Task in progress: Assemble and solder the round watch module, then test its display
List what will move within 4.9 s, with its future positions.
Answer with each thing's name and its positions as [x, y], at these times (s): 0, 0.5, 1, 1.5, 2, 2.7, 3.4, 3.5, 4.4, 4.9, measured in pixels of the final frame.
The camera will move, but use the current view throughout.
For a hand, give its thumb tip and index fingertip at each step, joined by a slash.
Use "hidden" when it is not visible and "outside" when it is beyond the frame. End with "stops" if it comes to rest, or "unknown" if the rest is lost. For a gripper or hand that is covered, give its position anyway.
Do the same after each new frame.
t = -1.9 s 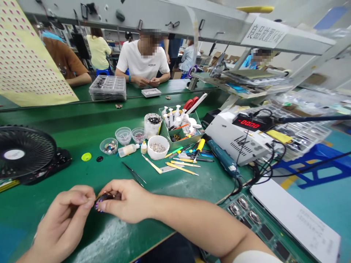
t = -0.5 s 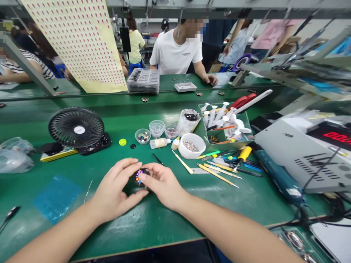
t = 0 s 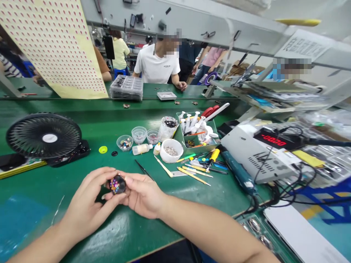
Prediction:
round smartwatch with colorful display: [117, 185] [117, 186] [112, 180] [105, 184] [108, 186] [112, 185] [107, 172] [103, 162] [114, 105] [125, 105]
left hand: [118, 190]/[116, 174] [118, 192]/[115, 175] [121, 187]/[117, 175] [121, 186]/[117, 177] [124, 187]/[120, 178] [117, 176]/[121, 179] [109, 172]/[113, 174] [115, 175]/[117, 178] [119, 186]/[113, 195] [110, 172]/[118, 168]
right hand: [126, 177]/[111, 175] [126, 179]/[112, 178] [118, 181]/[112, 173] [114, 181]/[110, 178] [115, 183]/[117, 179] [120, 181]/[119, 171] [129, 163]/[134, 156] [131, 151]/[138, 146] [118, 101]/[122, 99] [136, 169]/[140, 168]

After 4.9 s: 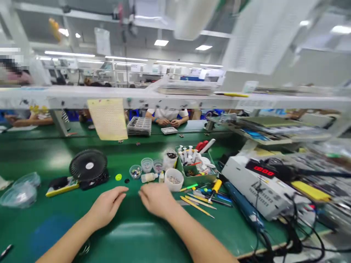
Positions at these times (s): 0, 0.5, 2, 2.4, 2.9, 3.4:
left hand: [124, 195]/[129, 193] [169, 151]/[171, 149] unknown
right hand: [143, 194]/[146, 194] [142, 210]/[145, 205] outside unknown

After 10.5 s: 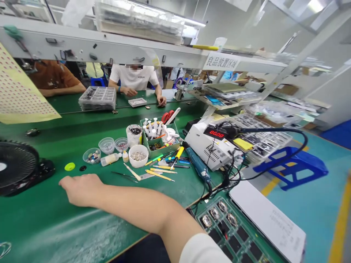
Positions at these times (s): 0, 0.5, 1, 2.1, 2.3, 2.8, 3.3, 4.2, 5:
right hand: [68, 192]/[59, 185] [70, 175]/[65, 174] [63, 177]/[64, 175] [53, 186]/[62, 180] [54, 186]/[62, 180] [54, 185]/[65, 178] [54, 186]/[66, 177] [52, 185]/[61, 178] [63, 178]/[66, 175]

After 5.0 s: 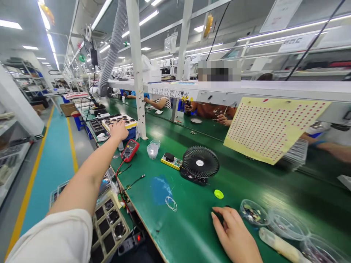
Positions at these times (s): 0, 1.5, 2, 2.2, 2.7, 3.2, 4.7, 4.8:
small glue bottle with blue nozzle: [281, 245] [281, 245] [281, 245] [265, 245] [265, 246] [260, 255] outside outside
left hand: [128, 129]/[125, 122] [163, 224]/[162, 204] outside outside outside outside stops
right hand: [213, 214]/[211, 210] [219, 246]/[213, 239] [232, 252]/[226, 237] [270, 261]/[262, 234] [266, 260]/[263, 240] outside/[260, 249] outside outside

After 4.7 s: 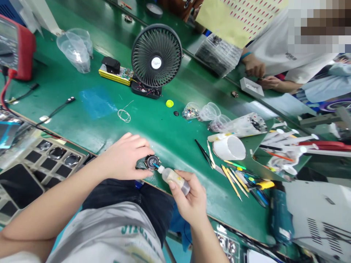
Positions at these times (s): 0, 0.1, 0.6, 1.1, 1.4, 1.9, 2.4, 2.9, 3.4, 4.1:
round black watch module with metal rim: [152, 162] [153, 162] [152, 163] [152, 162] [152, 163] [150, 170] [150, 170] [150, 170] [151, 171] [153, 168]
small glue bottle with blue nozzle: [175, 180] [175, 180] [175, 179] [176, 180] [176, 180] [189, 136] [186, 134] stops
black tweezers: [204, 153] [204, 153] [204, 153] [204, 153] [204, 153] [204, 153] [204, 153] [221, 182] [163, 181] [161, 173]
left hand: [150, 172]/[152, 156] [150, 172]/[152, 156] [150, 169]/[154, 155] [150, 167]/[153, 156] [150, 168]/[153, 158] [147, 176]/[152, 161] [143, 174]/[150, 160] [143, 173]/[150, 160] [147, 173]/[153, 162] [149, 172]/[150, 163]
right hand: [170, 180]/[174, 174] [170, 180]/[174, 174] [171, 179]/[174, 173] [171, 180]/[174, 174] [171, 182]/[176, 175] [181, 141]/[189, 133] [205, 160]/[205, 154] [215, 186]/[210, 177] [166, 189]/[159, 176] [162, 183]/[153, 168]

